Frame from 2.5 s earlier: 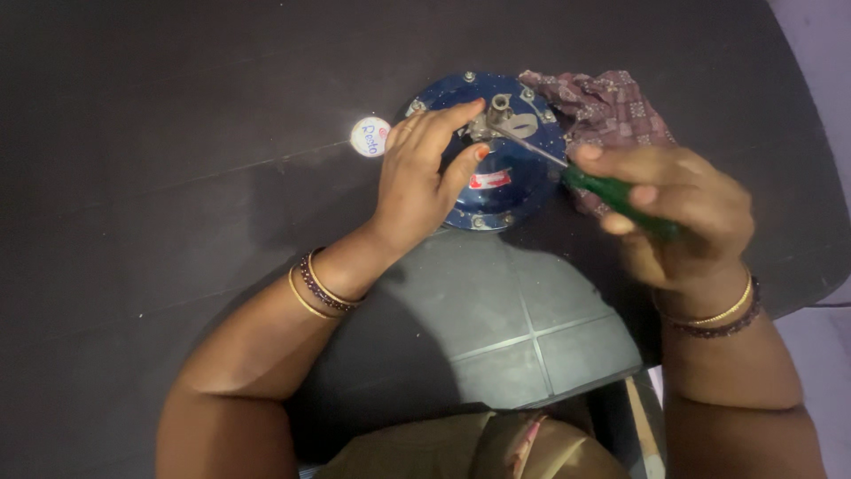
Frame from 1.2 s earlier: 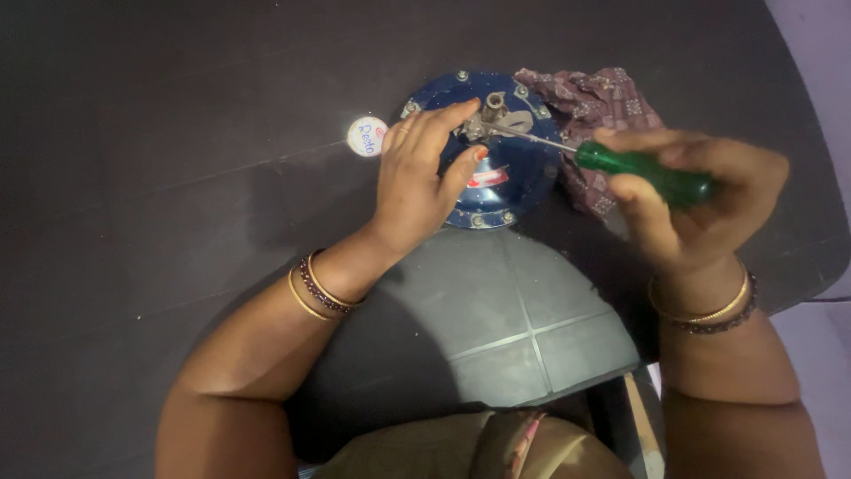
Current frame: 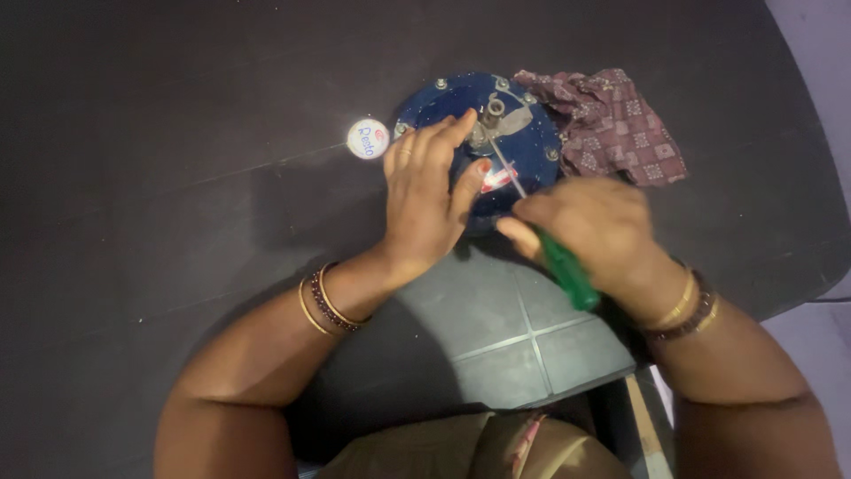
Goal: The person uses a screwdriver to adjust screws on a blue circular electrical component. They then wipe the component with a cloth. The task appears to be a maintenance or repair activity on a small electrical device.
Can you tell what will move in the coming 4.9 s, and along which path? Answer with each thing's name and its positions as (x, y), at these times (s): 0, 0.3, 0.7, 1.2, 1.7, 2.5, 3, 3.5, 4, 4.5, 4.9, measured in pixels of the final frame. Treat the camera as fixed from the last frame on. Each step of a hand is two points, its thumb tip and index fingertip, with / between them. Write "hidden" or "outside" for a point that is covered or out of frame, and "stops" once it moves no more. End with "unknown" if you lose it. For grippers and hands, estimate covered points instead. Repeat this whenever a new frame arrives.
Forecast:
green-handled screwdriver: (539, 226) (585, 189) (608, 221) (557, 218) (579, 210) (553, 248) (616, 230) (601, 232) (603, 203) (596, 209) (584, 223)
right hand: (504, 239)/(535, 217) (553, 180)/(572, 177) (577, 202)/(594, 203) (512, 218)/(544, 198) (529, 201)/(557, 194) (505, 237)/(535, 231) (576, 199)/(589, 211) (555, 216)/(587, 224) (564, 187)/(584, 198) (551, 199)/(577, 204) (535, 218)/(566, 216)

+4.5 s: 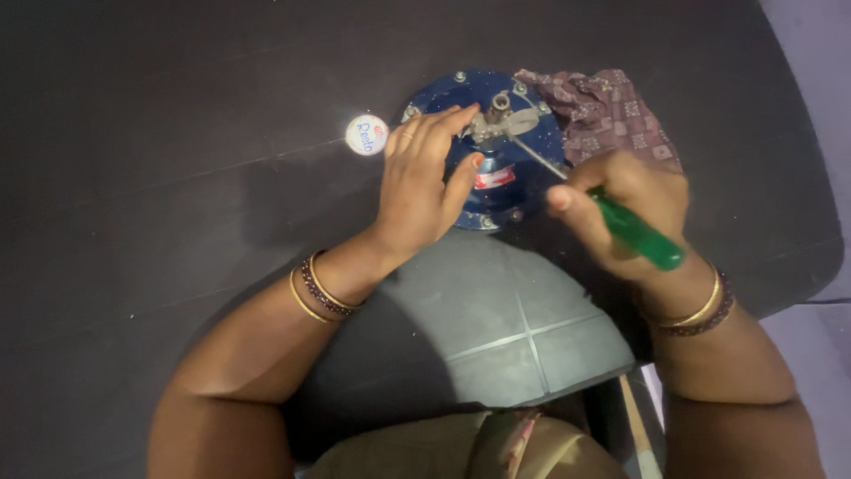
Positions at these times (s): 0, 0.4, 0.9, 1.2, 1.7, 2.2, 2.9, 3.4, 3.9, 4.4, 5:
green-handled screwdriver: (593, 200) (581, 213) (584, 221) (576, 247) (600, 231) (682, 135) (305, 71) (291, 118) stops
blue round motor housing: (481, 149) (481, 149) (481, 148) (482, 152) (486, 144) (486, 144) (486, 144) (486, 144) (486, 144) (478, 139) (480, 131)
maroon patterned cloth: (608, 120) (608, 120) (608, 120) (608, 120) (608, 120) (608, 120) (582, 121) (584, 125) (576, 150) (563, 171) (466, 220)
left hand: (477, 158)/(471, 110) (476, 157)/(468, 109) (476, 159)/(467, 109) (475, 160)/(469, 109) (440, 156)/(459, 110) (477, 142)/(483, 105) (289, 79)/(293, 50) (336, 102)/(329, 78) (448, 118)/(458, 91) (447, 124)/(461, 102) (443, 123)/(456, 97)
right hand: (549, 190)/(574, 196) (533, 209)/(563, 207) (532, 221)/(564, 218) (521, 238)/(553, 231) (557, 236)/(586, 239) (636, 115)/(659, 134) (603, 129)/(605, 91) (590, 106)/(604, 95) (566, 143)/(600, 132) (577, 192)/(561, 164) (508, 240)/(477, 231)

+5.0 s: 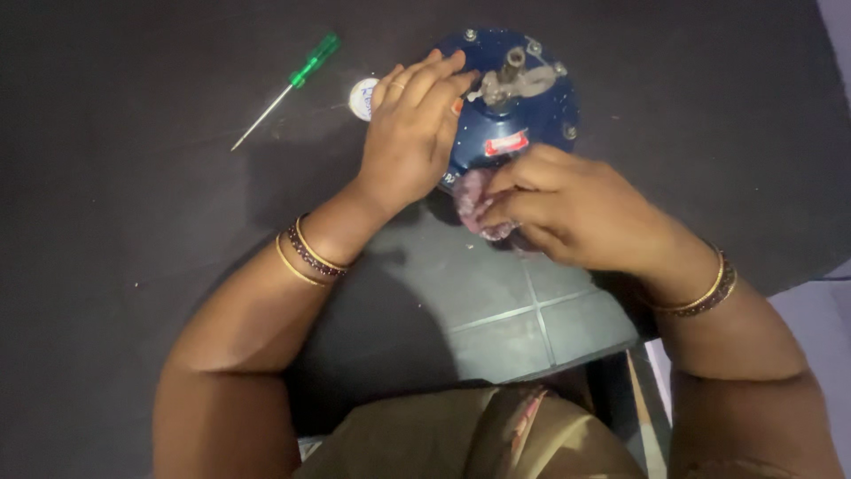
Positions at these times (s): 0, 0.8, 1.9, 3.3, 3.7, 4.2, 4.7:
blue round motor housing: (495, 112) (507, 118) (504, 120) (493, 123) (496, 124) (509, 128) (504, 118)
maroon patterned cloth: (484, 202) (583, 156) (559, 148) (573, 124) (565, 117) (588, 167) (507, 147)
left hand: (456, 104)/(469, 76) (449, 98)/(464, 76) (483, 135)/(473, 72) (489, 152)/(475, 72) (474, 136)/(479, 72) (476, 135)/(482, 71) (462, 108)/(472, 69)
right hand: (522, 227)/(491, 217) (623, 169)/(600, 155) (570, 204)/(542, 177) (589, 166)/(570, 114) (576, 179)/(559, 118) (612, 192)/(600, 167) (502, 203)/(496, 150)

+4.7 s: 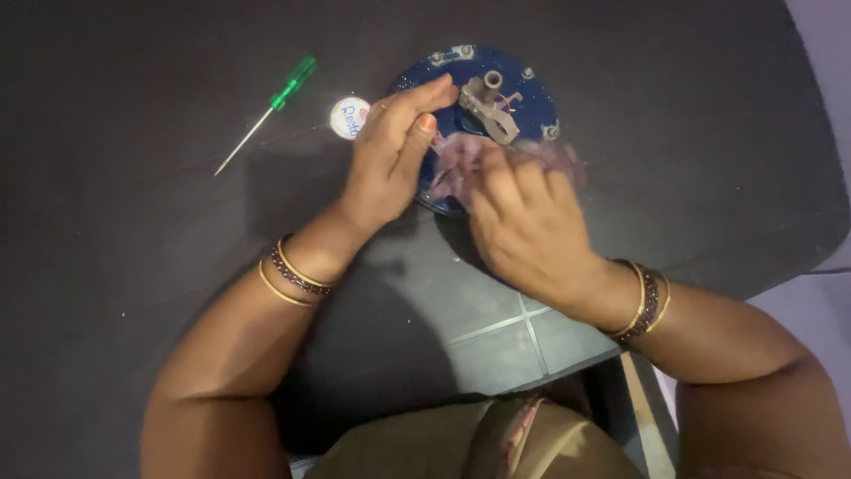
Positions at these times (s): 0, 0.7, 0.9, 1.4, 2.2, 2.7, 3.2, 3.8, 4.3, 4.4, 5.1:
maroon patterned cloth: (476, 160) (535, 142) (471, 190) (531, 158) (530, 166) (486, 203) (516, 109) (562, 111) (563, 113) (526, 154) (578, 123)
left hand: (434, 119)/(442, 80) (437, 138)/(447, 92) (457, 148)/(449, 96) (463, 162)/(454, 86) (470, 164)/(464, 97) (456, 157)/(461, 100) (444, 149)/(459, 99) (442, 149)/(453, 100) (427, 130)/(436, 100) (437, 142)/(429, 93) (478, 192)/(471, 111)
right hand: (479, 211)/(470, 160) (544, 183)/(545, 138) (500, 227)/(480, 207) (534, 218)/(511, 215) (556, 192)/(548, 189) (513, 239)/(486, 226) (523, 191)/(509, 129) (579, 140)/(567, 117) (604, 158)/(593, 133) (554, 211)/(538, 197) (608, 179)/(590, 165)

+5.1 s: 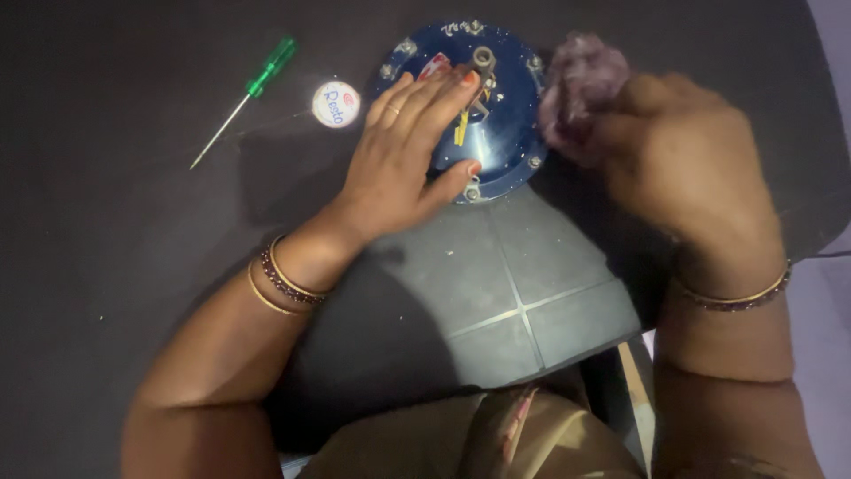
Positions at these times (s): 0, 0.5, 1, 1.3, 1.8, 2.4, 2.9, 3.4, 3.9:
maroon patterned cloth: (580, 93) (627, 141) (530, 148) (527, 129) (539, 159) (533, 105) (569, 72) (528, 84) (545, 123)
left hand: (473, 169)/(466, 80) (472, 166)/(464, 81) (462, 171)/(463, 85) (461, 158)/(457, 80) (448, 131)/(465, 81) (459, 137)/(457, 68) (463, 138)/(446, 64) (439, 122)/(446, 56) (440, 126)/(450, 60)
right hand: (609, 154)/(591, 140) (636, 143)/(637, 111) (549, 181)/(536, 168) (521, 213)/(500, 205) (566, 161)/(559, 124) (551, 124)/(518, 83) (572, 100)/(551, 74) (519, 132)/(505, 98) (547, 133)/(532, 108)

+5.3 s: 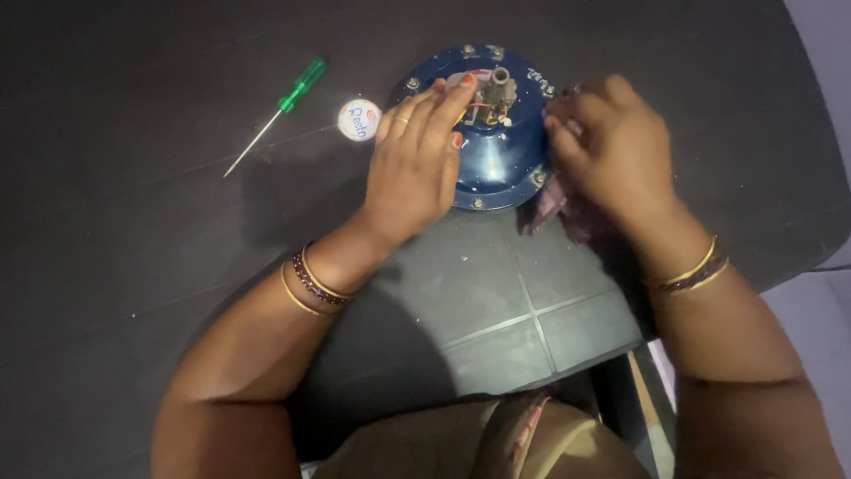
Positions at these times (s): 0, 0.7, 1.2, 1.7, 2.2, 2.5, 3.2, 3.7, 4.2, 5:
blue round motor housing: (473, 128) (491, 136) (497, 140) (492, 146) (491, 160) (490, 157) (487, 141) (494, 148) (502, 141) (494, 135)
maroon patterned cloth: (558, 193) (556, 181) (545, 191) (564, 231) (532, 222) (544, 207) (569, 151) (562, 140) (567, 119) (514, 167)
left hand: (453, 139)/(463, 81) (442, 133)/(466, 79) (445, 127)/(472, 73) (502, 392)/(545, 326) (508, 432)/(539, 346) (509, 420)/(525, 329) (498, 177)/(459, 86) (483, 164)/(469, 91) (441, 107)/(440, 96) (486, 148)/(470, 93)
right hand: (546, 125)/(550, 108) (550, 205)/(533, 185) (554, 240)/(528, 214) (564, 233)/(545, 207) (547, 249)/(517, 227) (536, 252)/(533, 227) (579, 176)/(556, 163) (576, 176)/(541, 152) (588, 144)/(565, 125) (551, 211)/(533, 205)

